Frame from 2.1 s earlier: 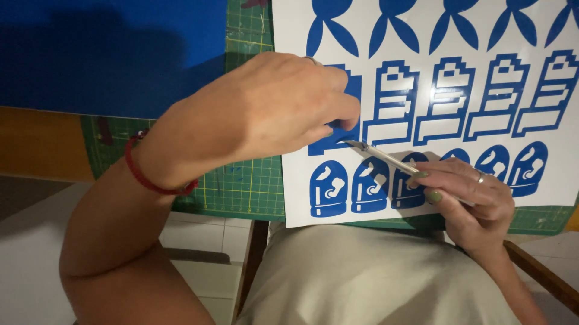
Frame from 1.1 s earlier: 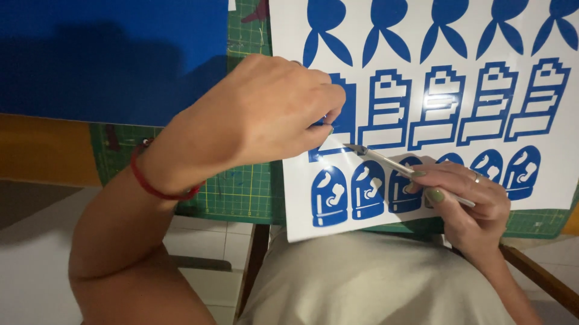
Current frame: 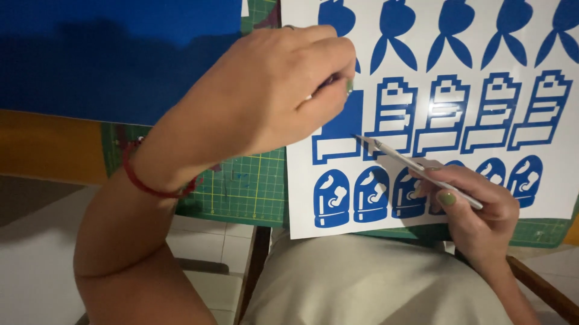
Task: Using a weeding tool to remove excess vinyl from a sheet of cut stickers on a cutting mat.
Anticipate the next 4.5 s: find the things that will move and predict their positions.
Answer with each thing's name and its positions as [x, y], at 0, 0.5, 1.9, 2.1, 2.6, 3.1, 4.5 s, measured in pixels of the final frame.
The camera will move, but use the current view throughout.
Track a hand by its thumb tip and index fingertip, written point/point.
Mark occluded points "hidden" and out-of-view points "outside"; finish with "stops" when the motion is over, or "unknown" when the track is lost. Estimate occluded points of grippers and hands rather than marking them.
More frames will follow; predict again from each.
white craft knife: [416, 169] [407, 168] [402, 162] [403, 163] [404, 163] [404, 162] [399, 158]
wad of blue vinyl scraps: [327, 82] [329, 113] [342, 130] [347, 131] [342, 116] [332, 98] [346, 112]
left hand: [341, 77]/[327, 93] [326, 108]/[320, 115] [344, 135]/[335, 122] [342, 119]/[333, 119] [341, 109]/[331, 114] [336, 88]/[332, 95] [341, 98]/[334, 107]
right hand: [441, 190]/[430, 171] [435, 191]/[423, 172] [426, 186]/[414, 169] stops

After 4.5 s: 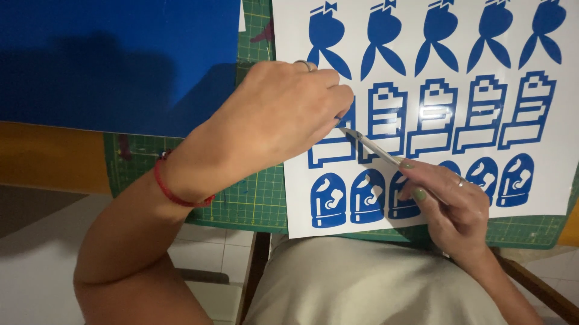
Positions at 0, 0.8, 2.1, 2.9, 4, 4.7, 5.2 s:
white craft knife: [394, 160] [394, 160] [396, 147] [404, 146] [400, 147] [395, 145] [395, 144]
wad of blue vinyl scraps: [339, 116] [333, 76] [327, 44] hidden [270, 13] outside [308, 66]
left hand: [334, 104]/[328, 113] [333, 81]/[348, 71] [307, 38]/[325, 35] [236, 4]/[242, 27] [299, 24]/[288, 15] outside [330, 99]/[333, 92]
right hand: [423, 189]/[410, 169] [420, 186]/[409, 166] [430, 173]/[415, 153] [432, 174]/[423, 151] [430, 173]/[418, 153] [425, 171]/[411, 153] [427, 170]/[411, 153]

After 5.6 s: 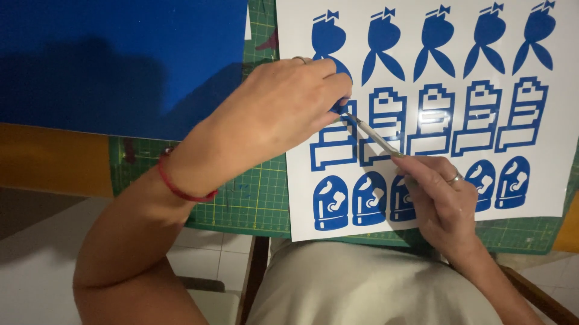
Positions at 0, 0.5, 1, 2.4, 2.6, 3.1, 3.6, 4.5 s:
white craft knife: [391, 150] [392, 147] [392, 148] [423, 153] [409, 154] [390, 151] [387, 149] [382, 145]
wad of blue vinyl scraps: [338, 107] [344, 97] [329, 69] [307, 70] [311, 76] [327, 88] stops
left hand: [333, 119]/[336, 98] [334, 97]/[337, 94] [326, 68]/[328, 61] [329, 68]/[316, 76] [331, 76]/[319, 76] [339, 80]/[325, 81] [339, 85]/[324, 85] [335, 85]/[319, 84]
right hand: [418, 176]/[404, 159] [428, 181]/[411, 157] [424, 177]/[408, 157] [455, 182]/[442, 164] [442, 183]/[428, 162] [423, 186]/[411, 159] [420, 184]/[408, 157] [414, 175]/[399, 151]

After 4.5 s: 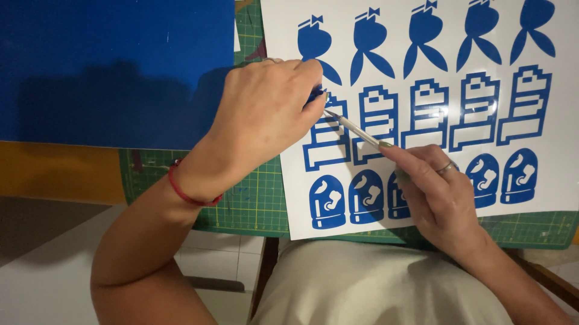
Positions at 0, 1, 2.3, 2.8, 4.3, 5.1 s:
left hand: [322, 88]/[307, 88] [322, 90]/[309, 90] [322, 90]/[309, 87] [323, 89]/[309, 86] [329, 89]/[315, 80] [329, 87]/[317, 78]

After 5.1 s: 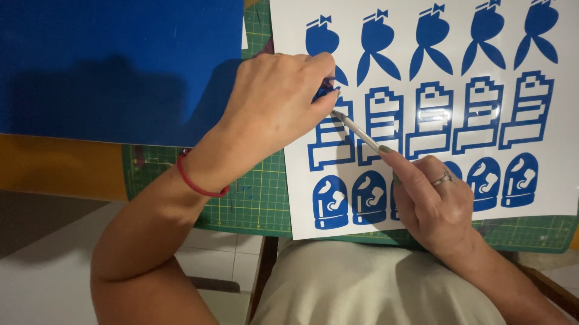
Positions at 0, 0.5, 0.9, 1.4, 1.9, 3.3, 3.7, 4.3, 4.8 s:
white craft knife: [375, 146] [376, 146] [377, 146] [376, 146] [378, 146] [387, 141] [387, 140] [387, 143] [393, 141]
wad of blue vinyl scraps: [324, 88] [325, 88] [326, 89] [325, 87] [321, 95] [289, 62] [296, 86] [315, 92] [317, 94]
left hand: [336, 86]/[324, 77] [334, 86]/[325, 77] [336, 88]/[325, 79] [333, 83]/[325, 78] [335, 88]/[327, 88] [306, 63]/[302, 85] [305, 84]/[312, 88] [325, 94]/[314, 93] [328, 98]/[318, 84]
right hand: [405, 170]/[392, 153] [415, 173]/[397, 157] [411, 171]/[396, 155] [412, 172]/[396, 155] [413, 172]/[397, 154] [425, 160]/[405, 143] [424, 158]/[403, 140] [423, 162]/[405, 144] [429, 162]/[412, 145]

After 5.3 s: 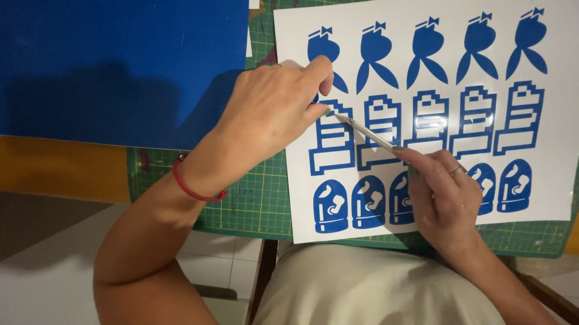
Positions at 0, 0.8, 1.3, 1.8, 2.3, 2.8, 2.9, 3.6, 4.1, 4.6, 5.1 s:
white craft knife: [387, 146] [374, 151] [384, 161] [385, 156] [392, 147] [377, 160] stops
left hand: [327, 104]/[321, 87] [316, 102]/[311, 90] [315, 102]/[310, 91] [316, 102]/[309, 92] [314, 99]/[307, 95] [317, 101]/[306, 97] stops
right hand: [420, 168]/[405, 152] [406, 173]/[391, 158] [408, 183]/[398, 164] [398, 179]/[393, 165] [399, 155]/[380, 146] [373, 155]/[363, 149] [371, 154]/[362, 149] stops

